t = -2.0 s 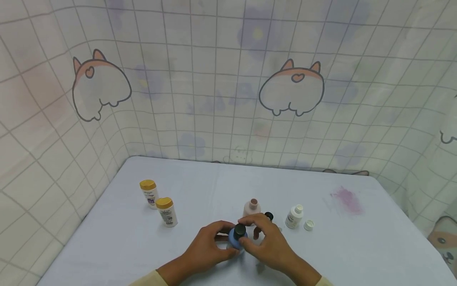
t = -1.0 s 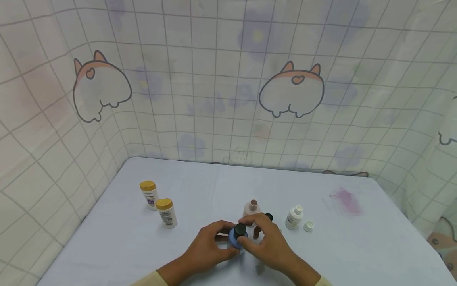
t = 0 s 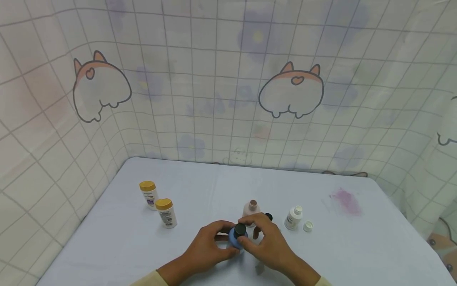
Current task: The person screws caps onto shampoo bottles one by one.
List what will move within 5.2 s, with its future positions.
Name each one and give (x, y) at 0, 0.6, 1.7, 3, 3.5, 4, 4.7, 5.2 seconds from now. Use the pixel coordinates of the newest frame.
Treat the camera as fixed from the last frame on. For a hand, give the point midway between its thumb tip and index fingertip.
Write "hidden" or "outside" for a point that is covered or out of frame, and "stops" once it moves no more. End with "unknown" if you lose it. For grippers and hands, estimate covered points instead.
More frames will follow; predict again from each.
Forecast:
blue shampoo bottle: (236, 239) (236, 239) (236, 239) (229, 231) (221, 221) (215, 213) (209, 210) (208, 211)
black screw cap: (241, 230) (241, 230) (240, 229) (231, 221) (222, 211) (215, 203) (209, 199) (208, 200)
left hand: (238, 235) (238, 235) (237, 234) (230, 225) (222, 216) (216, 209) (209, 206) (208, 206)
right hand: (238, 227) (238, 225) (237, 226) (240, 223) (245, 224) (250, 224) (255, 223) (257, 223)

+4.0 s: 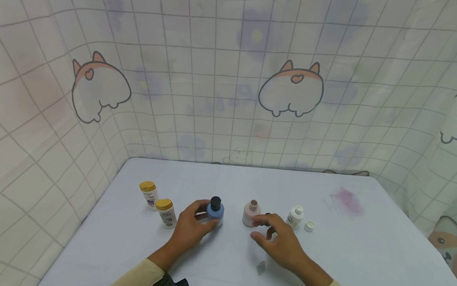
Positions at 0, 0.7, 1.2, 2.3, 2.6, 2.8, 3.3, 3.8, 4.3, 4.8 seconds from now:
left hand: (216, 209) (209, 206) (209, 206) (220, 226) (230, 224) (233, 223) (240, 219) (241, 215) (246, 210) (250, 209)
right hand: (250, 223) (256, 223) (257, 223) (264, 220) (266, 220) (267, 219) (267, 218) stops

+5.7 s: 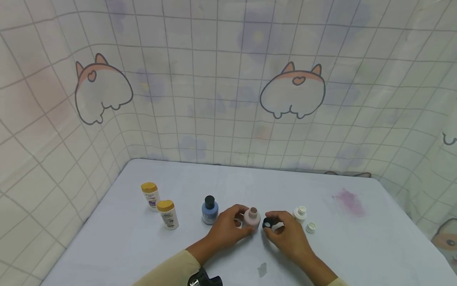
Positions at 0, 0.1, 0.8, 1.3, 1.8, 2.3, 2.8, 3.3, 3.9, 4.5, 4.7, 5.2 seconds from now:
pink shampoo bottle: (251, 220) (251, 221) (250, 227) stops
black screw cap: (268, 223) (268, 223) (267, 224) (265, 222) (266, 222) (266, 221) (262, 220) (259, 221) (257, 221) stops
left hand: (251, 216) (250, 217) (250, 223) (251, 226) stops
right hand: (263, 219) (263, 220) (262, 221) (261, 221) (260, 220) (258, 218) (256, 217) stops

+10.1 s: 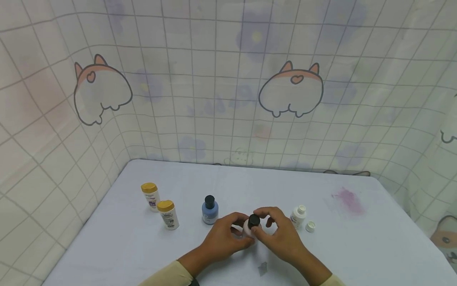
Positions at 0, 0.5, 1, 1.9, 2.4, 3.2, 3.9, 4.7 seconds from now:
pink shampoo bottle: (249, 229) (250, 229) (251, 228) (250, 229) (250, 229) (249, 229) (251, 224) (248, 216)
black screw cap: (254, 220) (255, 220) (256, 220) (255, 220) (256, 221) (254, 221) (254, 215) (250, 206)
left hand: (251, 226) (252, 226) (252, 225) (252, 225) (252, 226) (251, 226) (252, 219) (248, 210)
right hand: (252, 218) (254, 217) (251, 218) (250, 216) (252, 220) (250, 219) (253, 212) (261, 213)

